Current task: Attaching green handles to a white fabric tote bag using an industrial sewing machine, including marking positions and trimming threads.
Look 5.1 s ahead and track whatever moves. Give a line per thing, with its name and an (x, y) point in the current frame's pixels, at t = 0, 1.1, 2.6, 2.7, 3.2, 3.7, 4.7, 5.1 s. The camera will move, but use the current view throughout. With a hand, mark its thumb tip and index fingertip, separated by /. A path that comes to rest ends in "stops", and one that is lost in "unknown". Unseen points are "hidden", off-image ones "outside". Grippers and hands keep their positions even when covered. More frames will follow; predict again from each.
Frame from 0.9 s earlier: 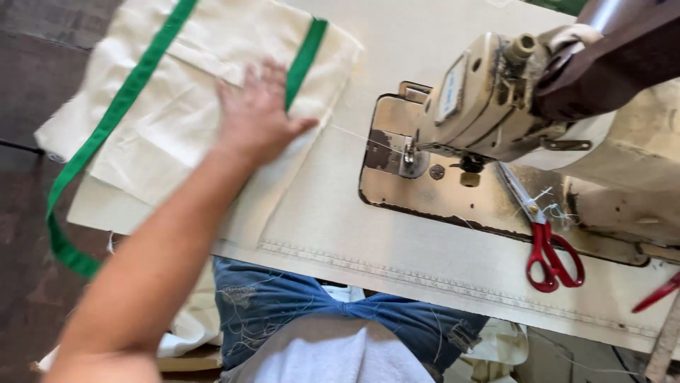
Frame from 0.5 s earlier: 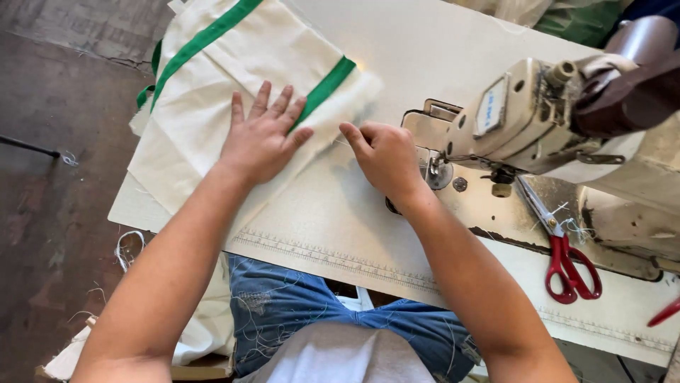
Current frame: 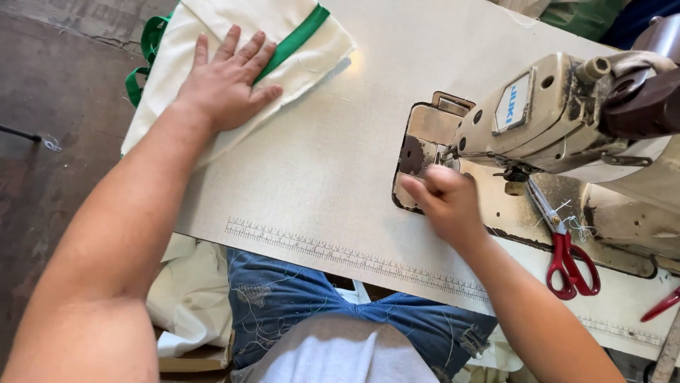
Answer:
white tote bag with green handles: (236, 69) (243, 168) (239, 131) (260, 123) (280, 170) (302, 179) (283, 184) (307, 188)
red-handled scissors: (561, 236) (557, 239) (579, 240) (584, 231) (595, 227) stops
left hand: (285, 89)/(278, 44) (358, 221)/(350, 167) (353, 92)/(312, 55) (356, 81)/(334, 41) (379, 172)/(383, 121) (471, 216)/(439, 167) (432, 142)/(419, 132) (399, 195)/(411, 165)
right hand: (404, 184)/(441, 202) (571, 257)/(583, 242) (550, 256)/(564, 279) (566, 249)/(587, 260) (448, 172)/(452, 169) (456, 264)/(467, 261) (363, 303)/(361, 279) (362, 307)/(351, 297)

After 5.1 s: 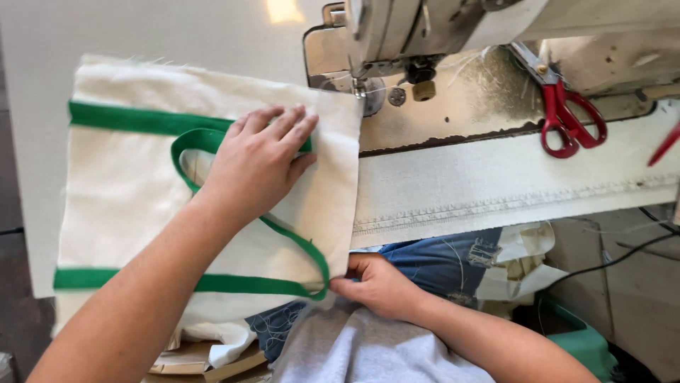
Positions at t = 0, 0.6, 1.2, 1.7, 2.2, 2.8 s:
white tote bag with green handles: (207, 194) (222, 199) (221, 194) (219, 193) (223, 201) (240, 208)
left hand: (312, 155)/(310, 116) (360, 186)/(352, 118) (361, 180)/(349, 105) (359, 182)/(348, 106) (355, 166)/(341, 85) (183, 174)/(127, 150)
right hand: (330, 282)/(319, 275) (392, 218)/(389, 218) (427, 73)/(405, 74) (409, 121)/(387, 78) (403, 165)/(399, 128) (368, 279)/(358, 264)

